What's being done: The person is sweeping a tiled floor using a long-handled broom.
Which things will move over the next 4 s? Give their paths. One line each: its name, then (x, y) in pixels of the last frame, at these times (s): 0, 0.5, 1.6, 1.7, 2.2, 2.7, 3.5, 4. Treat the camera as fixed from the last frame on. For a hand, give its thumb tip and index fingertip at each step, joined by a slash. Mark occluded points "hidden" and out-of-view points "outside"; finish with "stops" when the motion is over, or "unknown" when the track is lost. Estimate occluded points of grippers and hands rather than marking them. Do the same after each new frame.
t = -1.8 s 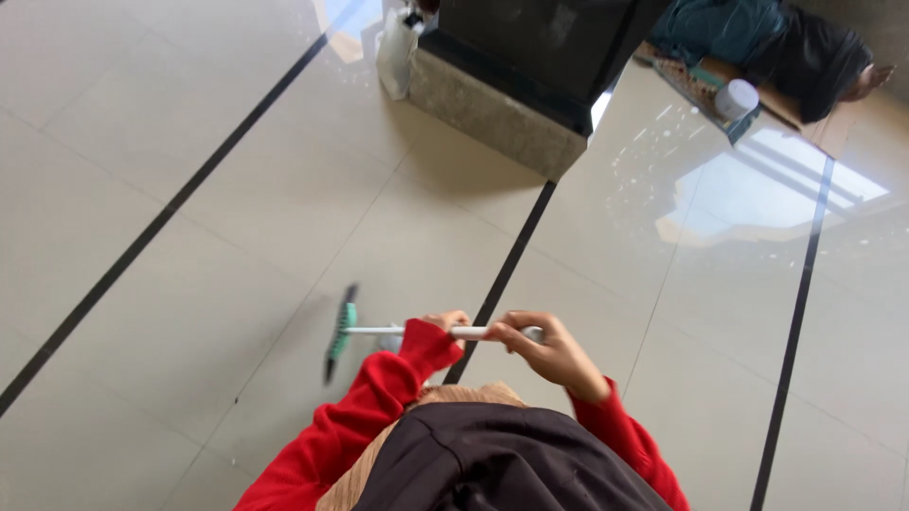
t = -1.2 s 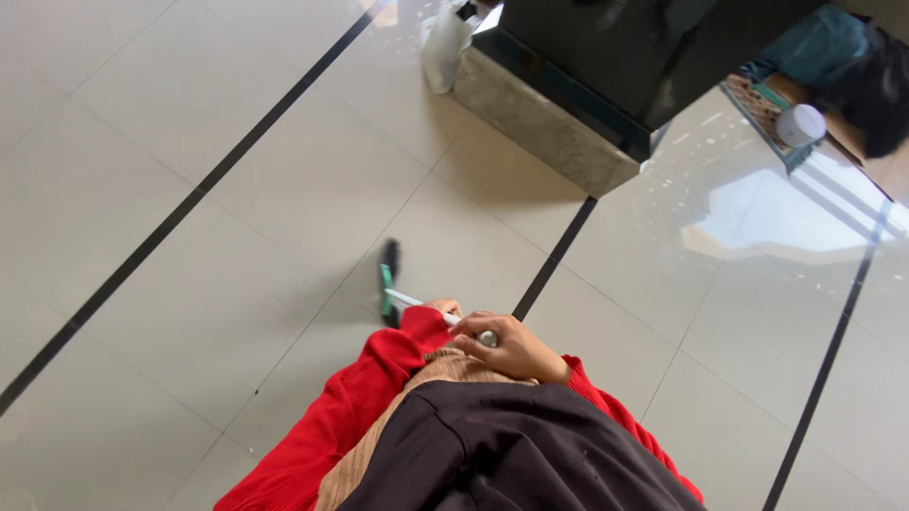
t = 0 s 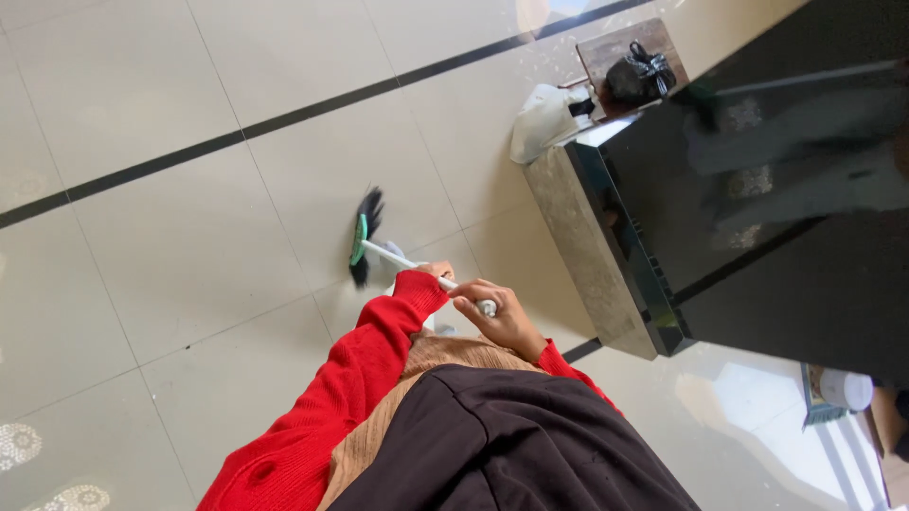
green broom with black bristles and white handle: (389, 255) (432, 104) (347, 52) (373, 108) (397, 158) (377, 302) (362, 443) outside
left hand: (455, 284)/(451, 283) (506, 160)/(514, 153) outside/(407, 17) (396, 27)/(394, 40) (410, 123)/(405, 132) (401, 215)/(384, 211) (367, 365)/(356, 369) (215, 390)/(208, 400)
right hand: (457, 302)/(456, 300) (526, 98)/(518, 111) outside outside (436, 87)/(445, 68) (433, 196)/(444, 160) (398, 439)/(397, 410) (128, 438)/(132, 399)

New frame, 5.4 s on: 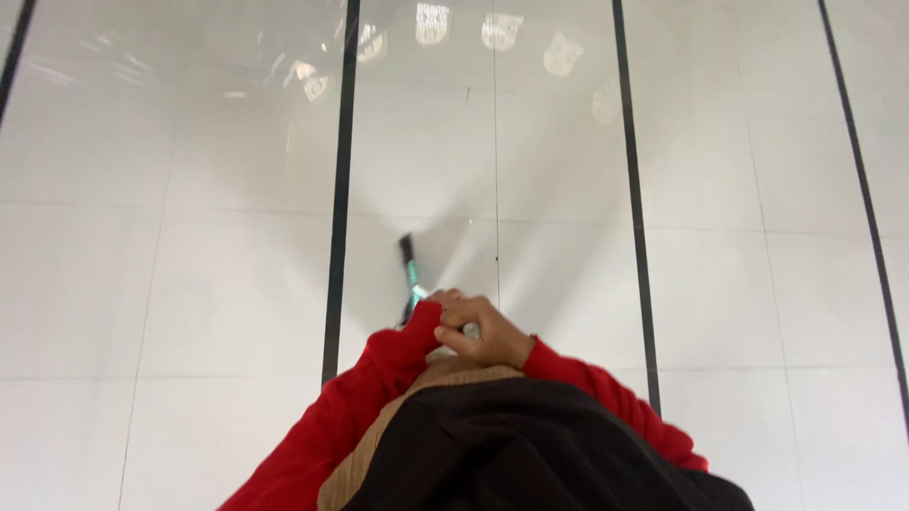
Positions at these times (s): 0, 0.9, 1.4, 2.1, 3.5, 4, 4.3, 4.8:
green broom with black bristles and white handle: (420, 294) (415, 214) (467, 132) (454, 58) outside outside outside outside
left hand: (469, 322)/(461, 314) (468, 246)/(465, 230) (536, 183)/(541, 169) (484, 133)/(481, 138) outside outside outside outside
right hand: (443, 334)/(466, 346) (458, 240)/(468, 248) (556, 164)/(585, 177) (449, 49)/(464, 63) outside outside outside outside

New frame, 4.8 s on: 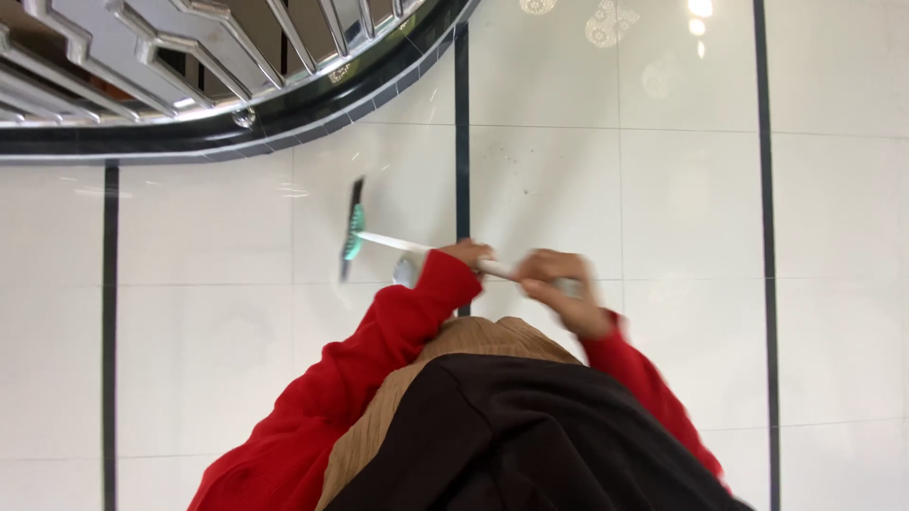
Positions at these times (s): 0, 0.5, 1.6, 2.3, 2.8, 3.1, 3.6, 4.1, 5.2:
green broom with black bristles and white handle: (403, 246) (444, 151) outside outside (388, 71) (382, 116) (390, 144) (470, 202) (489, 379)
left hand: (482, 276)/(487, 271) (478, 213)/(488, 201) (491, 69)/(504, 50) (462, 73)/(457, 77) (362, 172)/(378, 177) (339, 191)/(357, 192) (321, 224)/(317, 235) (408, 242)/(410, 240) (426, 394)/(427, 388)
right hand: (524, 288)/(534, 300) (439, 199)/(454, 207) outside outside (312, 79)/(317, 87) (295, 126)/(292, 130) (249, 185)/(263, 192) (406, 185)/(406, 190) (415, 412)/(418, 404)

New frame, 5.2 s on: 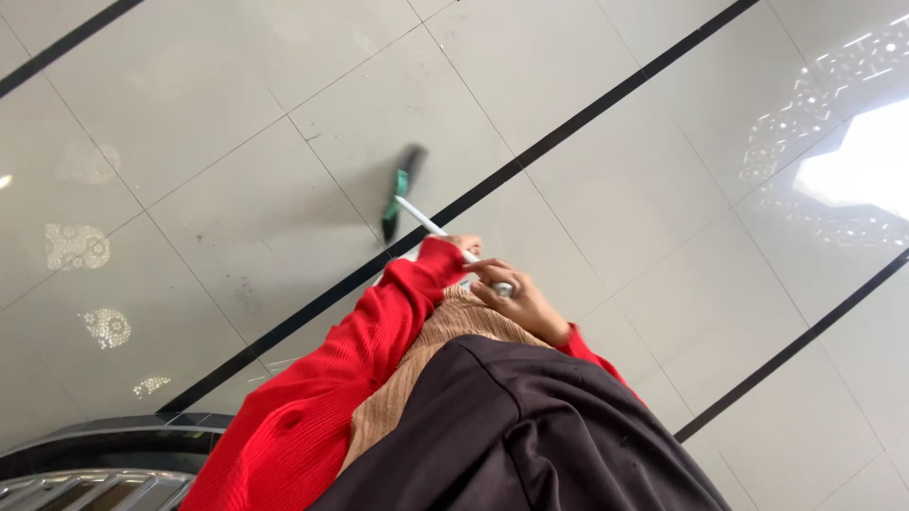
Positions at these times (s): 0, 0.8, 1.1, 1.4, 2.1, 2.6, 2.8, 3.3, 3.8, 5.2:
green broom with black bristles and white handle: (420, 219) (536, 52) outside outside outside outside outside outside outside outside
left hand: (477, 254)/(473, 255) (541, 117)/(548, 117) (539, 68)/(543, 53) outside outside outside outside (621, 62)/(624, 61) outside outside
right hand: (474, 285)/(471, 280) (508, 48)/(512, 63) (546, 4)/(543, 15) outside outside outside outside outside outside outside

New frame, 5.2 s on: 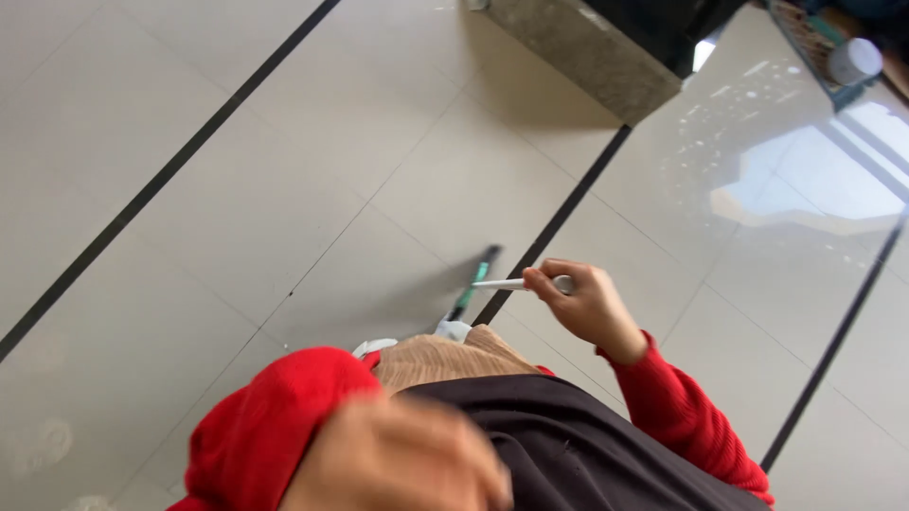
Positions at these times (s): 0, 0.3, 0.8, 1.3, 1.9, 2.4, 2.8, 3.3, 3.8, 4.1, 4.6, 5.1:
green broom with black bristles and white handle: (500, 284) (458, 249) (336, 166) (333, 118) (252, 19) outside outside outside outside outside outside outside
left hand: (514, 437)/(511, 428) (448, 279)/(433, 245) (412, 211)/(401, 218) (394, 164)/(398, 157) (363, 50)/(371, 52) outside outside outside outside outside outside outside
right hand: (527, 275)/(530, 287) (468, 235)/(476, 250) (419, 177)/(415, 192) (296, 137)/(315, 144) outside outside outside outside outside outside outside outside

